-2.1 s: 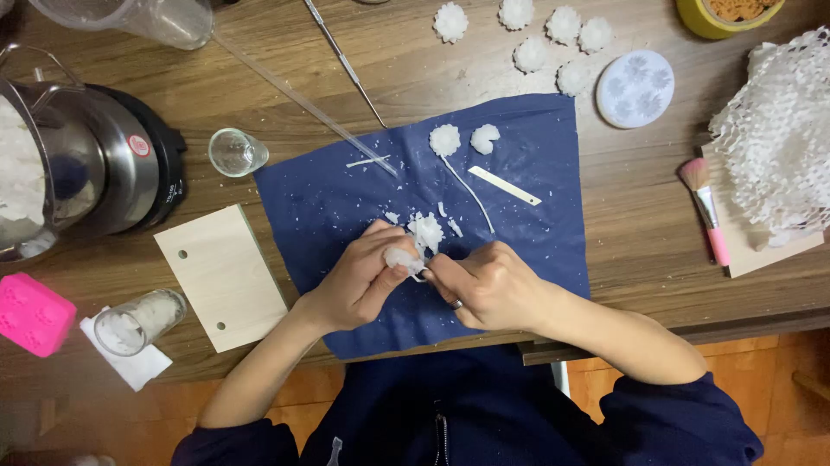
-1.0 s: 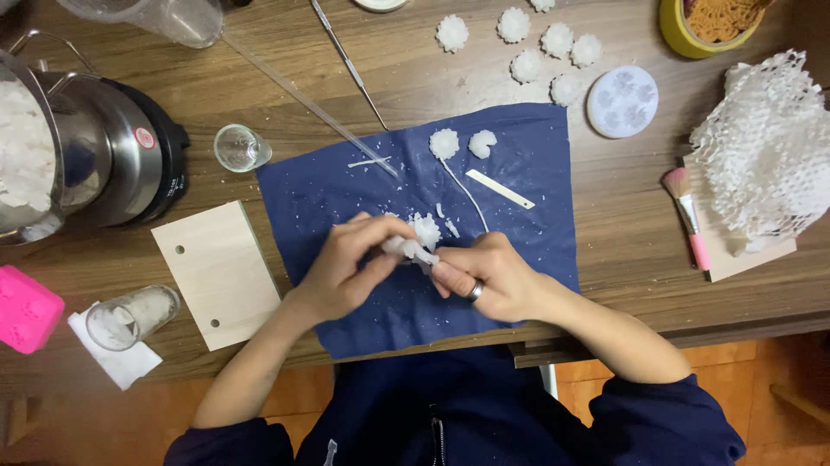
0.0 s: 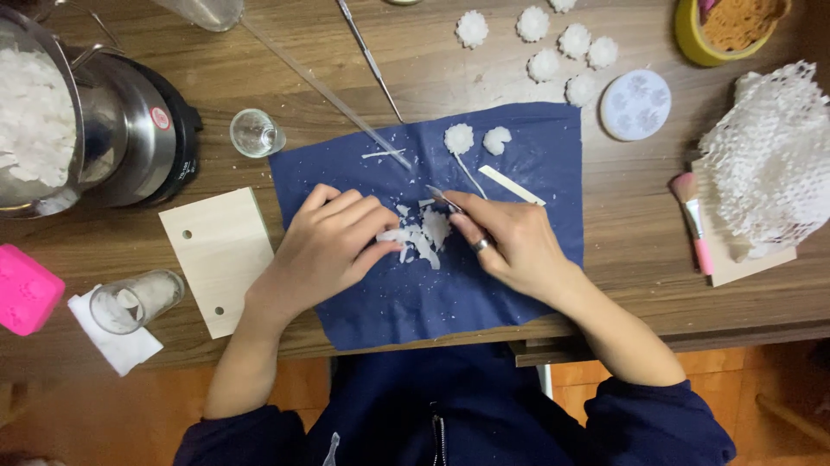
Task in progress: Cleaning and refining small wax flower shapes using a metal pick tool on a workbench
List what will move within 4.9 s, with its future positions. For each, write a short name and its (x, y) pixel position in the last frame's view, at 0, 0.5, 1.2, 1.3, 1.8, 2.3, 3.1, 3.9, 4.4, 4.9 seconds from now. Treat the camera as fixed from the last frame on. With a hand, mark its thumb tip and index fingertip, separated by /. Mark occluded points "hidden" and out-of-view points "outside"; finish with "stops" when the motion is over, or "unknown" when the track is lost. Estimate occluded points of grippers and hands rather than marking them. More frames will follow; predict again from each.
small white wax flower: (428, 246) (434, 249) (435, 251) (436, 254) (441, 269) (450, 276) (429, 259) (424, 245) (426, 260) (423, 265)
metal pick tool: (447, 202) (465, 241) (464, 254) (464, 254) (471, 263) (475, 252) (472, 257) hidden hidden hidden
wax fragment with wick: (390, 236) (342, 214) stops
left hand: (402, 241)/(391, 231) (435, 253)/(425, 247) (431, 248)/(427, 261) (433, 250)/(427, 262) (437, 271)/(432, 286) (430, 282)/(438, 299) (429, 261)/(440, 251) (425, 253)/(426, 237) (429, 265)/(427, 251) (419, 265)/(421, 254)
right hand: (458, 220)/(443, 204) (431, 266)/(450, 252) (436, 262)/(447, 259) (430, 268)/(440, 259) (441, 267)/(452, 288) (451, 268)/(446, 294) (435, 279)/(448, 283) (448, 258)/(432, 222) (440, 271)/(428, 248) (434, 271)/(420, 253)

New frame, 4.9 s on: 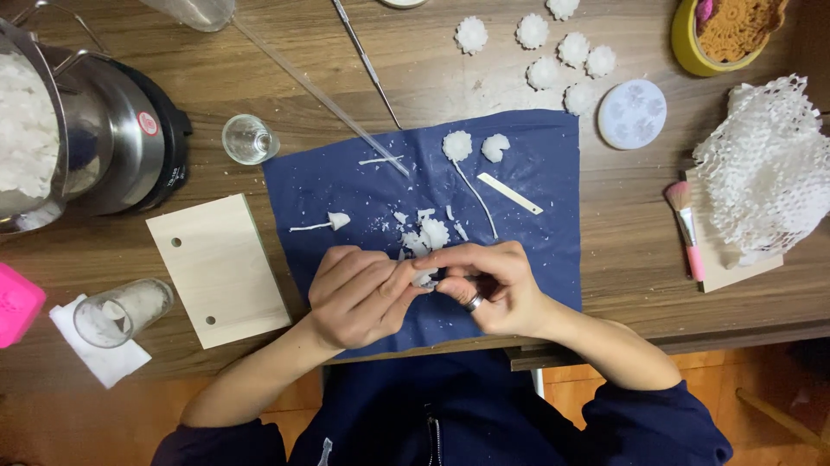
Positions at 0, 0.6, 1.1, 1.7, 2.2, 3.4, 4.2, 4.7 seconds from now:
small white wax flower: (423, 276) (427, 277) (415, 260) (413, 261) (411, 261) (420, 285) (419, 289) (414, 268)
metal pick tool: hidden hidden hidden hidden (493, 265) (487, 270) (499, 272) (508, 272)
left hand: (418, 276)/(420, 265) (423, 274)/(423, 267) (414, 264)/(431, 247) (407, 264)/(429, 259) (428, 272)/(429, 253) (424, 287)/(421, 299) (423, 278)/(418, 290) (415, 275)/(418, 279)
right hand: (433, 282)/(420, 263) (432, 273)/(423, 269) (460, 273)/(439, 239) (448, 276)/(422, 237) (444, 269)/(423, 261) (438, 284)/(421, 288) (430, 290)/(426, 292) (449, 276)/(420, 261)

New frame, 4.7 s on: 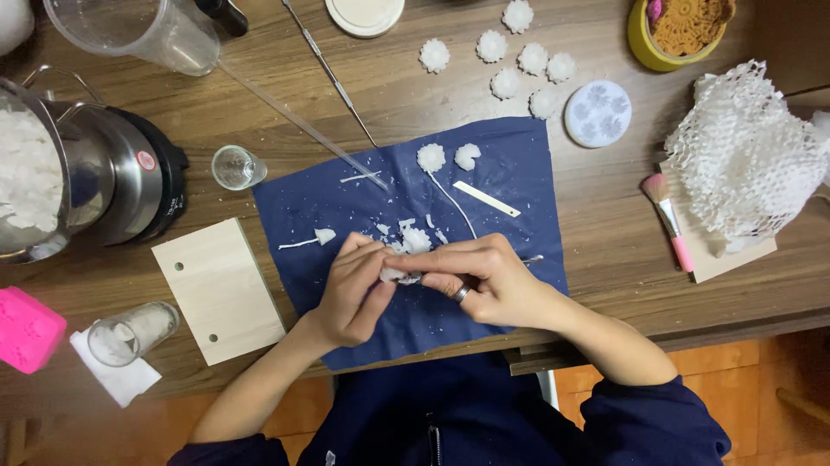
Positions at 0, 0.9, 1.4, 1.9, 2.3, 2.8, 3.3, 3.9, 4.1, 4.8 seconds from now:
small white wax flower: (392, 273) (386, 254) (395, 260) (396, 266) (402, 272) (399, 278) (401, 280) (400, 291) (382, 244) (408, 265)
metal pick tool: (472, 269) (483, 254) (493, 247) (496, 255) (500, 260) (486, 267) (477, 268) (480, 255) (482, 251) (471, 267)
left hand: (391, 279)/(397, 283) (387, 253)/(391, 243) (395, 256)/(400, 249) (399, 263)/(407, 256) (404, 268)/(412, 264) (409, 271)/(413, 266) (408, 275)/(414, 266) (403, 284)/(407, 280) (386, 243)/(388, 250) (410, 268)/(413, 267)
right hand: (416, 276)/(388, 264) (425, 255)/(423, 250) (434, 254)/(438, 250) (432, 265)/(437, 259) (435, 272)/(443, 266) (427, 277)/(431, 274) (419, 275)/(425, 287) (419, 287)/(429, 311) (417, 280)/(420, 244) (415, 272)/(412, 269)

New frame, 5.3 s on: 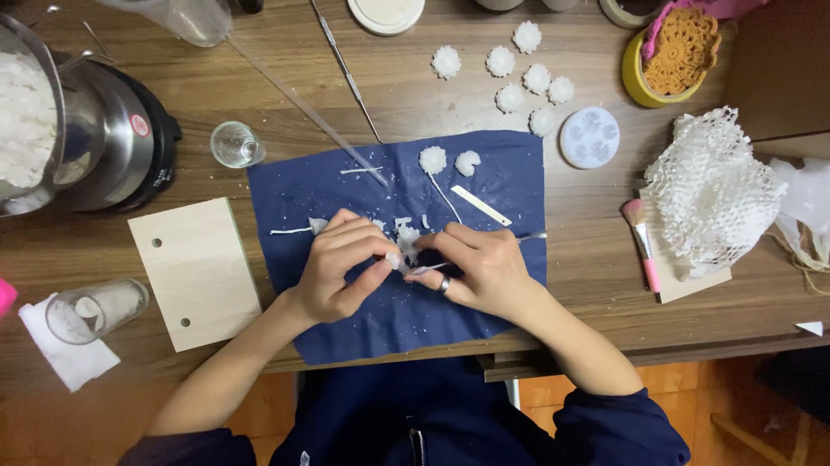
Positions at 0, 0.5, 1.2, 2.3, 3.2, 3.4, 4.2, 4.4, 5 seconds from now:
metal pick tool: (475, 254) (479, 248) (487, 251) (484, 251) (477, 254) (485, 256) (488, 256) (498, 258) (485, 264)
left hand: (393, 259)/(402, 264) (400, 263)/(397, 261) (406, 257)/(409, 253) (404, 260)/(404, 250) (401, 265)/(402, 245) (405, 265)/(404, 245) (399, 272)/(401, 253) (400, 269)/(400, 255) (409, 265)/(409, 268)
right hand: (413, 274)/(420, 252) (430, 256)/(422, 251) (424, 265)/(429, 263) (417, 262)/(425, 258) (431, 255)/(412, 243) (434, 258)/(428, 248) (442, 257)/(434, 239) (447, 261)/(438, 246) (450, 277)/(433, 258)

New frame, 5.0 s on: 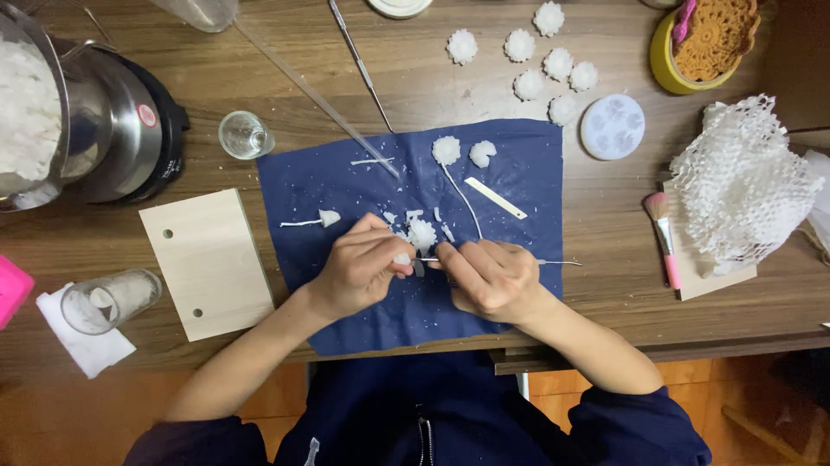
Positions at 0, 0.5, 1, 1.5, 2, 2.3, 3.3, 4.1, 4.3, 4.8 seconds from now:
small white wax flower: (402, 260) (400, 246) (401, 244) (382, 242) (368, 247) (388, 246) hidden (389, 232) (386, 225) (382, 251)
metal pick tool: (495, 260) (498, 231) (496, 229) (487, 235) (464, 249) (487, 238) (489, 232) (473, 230) (473, 229) (472, 245)
left hand: (417, 261)/(417, 263) (406, 249)/(406, 245) (402, 247)/(398, 246) (397, 245)/(391, 244) (376, 245)/(379, 252) (395, 243)/(390, 249) (393, 241)/(400, 242) (406, 256)/(401, 216) (405, 240)/(399, 207) (390, 268)/(398, 250)
right hand: (459, 273)/(442, 253) (449, 241)/(440, 233) (457, 236)/(464, 227) (471, 240)/(473, 237) (453, 256)/(448, 254) (467, 238)/(468, 238) (457, 232)/(467, 237) (443, 233)/(457, 243) (450, 230)/(457, 239) (451, 252)/(448, 246)

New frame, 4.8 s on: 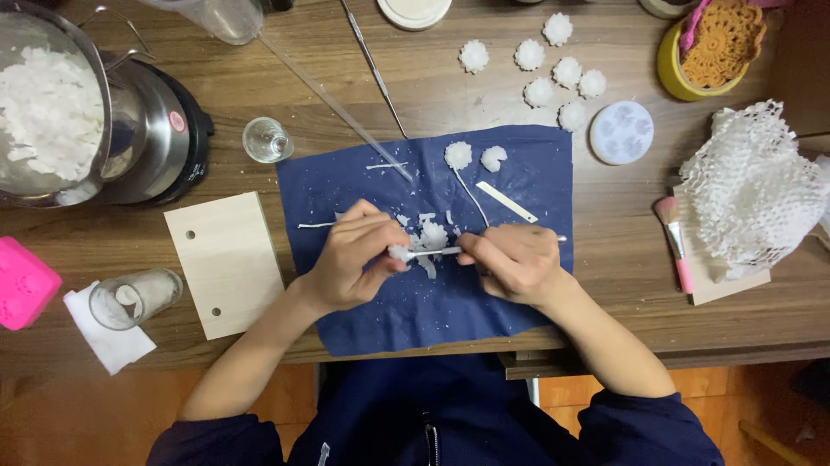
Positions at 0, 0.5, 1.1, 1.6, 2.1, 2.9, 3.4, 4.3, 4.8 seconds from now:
small white wax flower: (398, 252) (397, 258) (395, 255) (390, 263) (378, 241) (394, 254) (398, 246) (388, 238) (387, 227)
metal pick tool: (485, 247) (468, 255) (458, 267) (463, 262) (479, 250) (491, 251) (490, 250) (475, 256) (477, 251)
left hand: (407, 268)/(414, 252) (394, 267)/(412, 261) (390, 260)/(412, 268) (404, 277)/(412, 253) (381, 254)/(401, 247) (409, 267)/(407, 247) (418, 254)/(410, 217) (415, 247)/(390, 237) (410, 234)/(394, 234)
right hand: (465, 254)/(462, 249) (453, 255)/(452, 269) (442, 260)/(448, 287) (445, 263)/(452, 276) (462, 253)/(461, 259) (466, 254)/(469, 258) (466, 253)/(470, 255) (452, 255)/(451, 256) (448, 247)/(444, 242)

